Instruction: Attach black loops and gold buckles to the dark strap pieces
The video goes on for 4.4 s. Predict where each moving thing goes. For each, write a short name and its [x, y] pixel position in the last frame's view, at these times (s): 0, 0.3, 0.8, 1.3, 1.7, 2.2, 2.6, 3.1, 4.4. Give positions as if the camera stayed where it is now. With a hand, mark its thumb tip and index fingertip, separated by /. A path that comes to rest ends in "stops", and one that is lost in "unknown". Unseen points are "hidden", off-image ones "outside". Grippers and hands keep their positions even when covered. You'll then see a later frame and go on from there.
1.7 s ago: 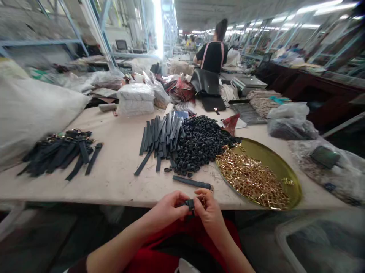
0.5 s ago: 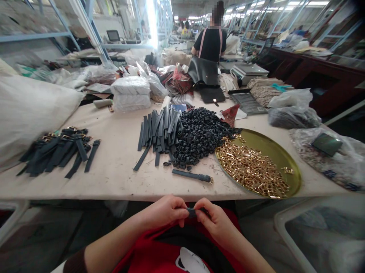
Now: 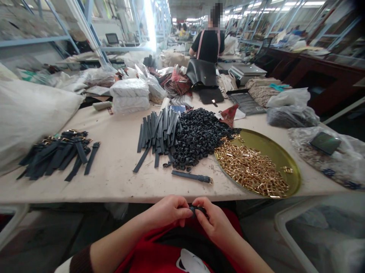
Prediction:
dark strap with gold buckle: [193, 209] [194, 207] [200, 181] [102, 151] [96, 158] stops
dark strap with gold buckle: [192, 177] [192, 177] [173, 175] [97, 148] [92, 158] stops
dark strap piece: [142, 159] [142, 159] [142, 159] [142, 159] [142, 156] [155, 166] [174, 215] [191, 187] [191, 198]
small black loop: hidden hidden hidden [187, 170] [187, 170] [191, 172] [194, 174] [198, 187] [195, 197]
left hand: [190, 213]/[187, 221] [191, 210]/[187, 220] [197, 180]/[195, 181] [95, 155]/[96, 149] [138, 164]/[136, 166] [125, 159]/[121, 154] [185, 202]/[187, 192] [190, 189]/[191, 194] [191, 198]/[190, 209]
right hand: [198, 212]/[194, 208] [198, 208]/[195, 203] [206, 174]/[204, 177] [201, 177]/[201, 176] [200, 178]/[200, 178] [193, 171]/[191, 169] [192, 176]/[193, 177] [195, 190]/[196, 183] [197, 196]/[198, 199]

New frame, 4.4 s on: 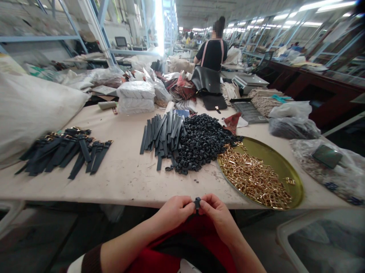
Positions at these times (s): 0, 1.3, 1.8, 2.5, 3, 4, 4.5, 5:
dark strap piece: [195, 205] [200, 203] [201, 199] [200, 198] [196, 197] [194, 199] [195, 195] [196, 196]
gold buckle: hidden hidden hidden hidden hidden [207, 190] [198, 195] [198, 197]
left hand: [195, 204]/[193, 216] [196, 204]/[197, 188] [197, 198]/[196, 187] [200, 201]/[199, 203] [195, 201]/[195, 204] stops
right hand: [201, 202]/[202, 205] [201, 204]/[199, 200] [198, 202]/[196, 199] [231, 168]/[229, 170] [236, 167]/[229, 169] [210, 191]/[210, 186] [202, 194]/[203, 194] [201, 196]/[202, 193]

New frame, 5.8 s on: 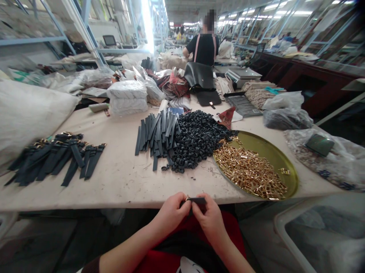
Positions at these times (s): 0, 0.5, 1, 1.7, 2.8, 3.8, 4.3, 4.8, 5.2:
dark strap piece: [193, 202] [193, 197] [192, 192] [186, 183] [186, 184] [188, 198] [189, 199] [193, 214] [193, 212]
gold buckle: [188, 199] [186, 193] [186, 187] hidden hidden hidden hidden hidden hidden
small black loop: hidden hidden hidden [202, 163] [192, 180] [193, 199] [194, 198] [195, 215] [195, 214]
left hand: [190, 201]/[186, 210] [193, 198]/[185, 200] [189, 192]/[187, 191] [187, 184]/[186, 189] [190, 184]/[190, 189] [190, 196]/[188, 189] [190, 204]/[193, 200] [192, 218]/[196, 212] [189, 215]/[195, 210]
right hand: [192, 204]/[194, 204] [193, 201]/[192, 202] [193, 196]/[190, 198] [203, 166]/[203, 167] [197, 180]/[198, 180] [194, 195]/[190, 194] [198, 192]/[202, 196] [199, 213]/[197, 214] [197, 212]/[199, 213]

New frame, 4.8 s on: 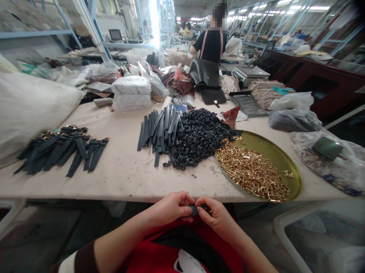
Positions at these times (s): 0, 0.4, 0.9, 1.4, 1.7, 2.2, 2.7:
dark strap piece: [193, 210] [193, 208] [196, 209] [190, 217] [190, 222] [187, 240] outside
left hand: [192, 213]/[196, 208] [189, 211]/[195, 207] [193, 213]/[196, 209] [186, 220]/[190, 218] [186, 227]/[191, 232] [184, 246]/[180, 258] outside
right hand: [199, 209]/[197, 210] [197, 208]/[199, 210] [195, 208]/[195, 208] [192, 216]/[195, 216] [194, 223]/[192, 230] [192, 238]/[192, 240] outside

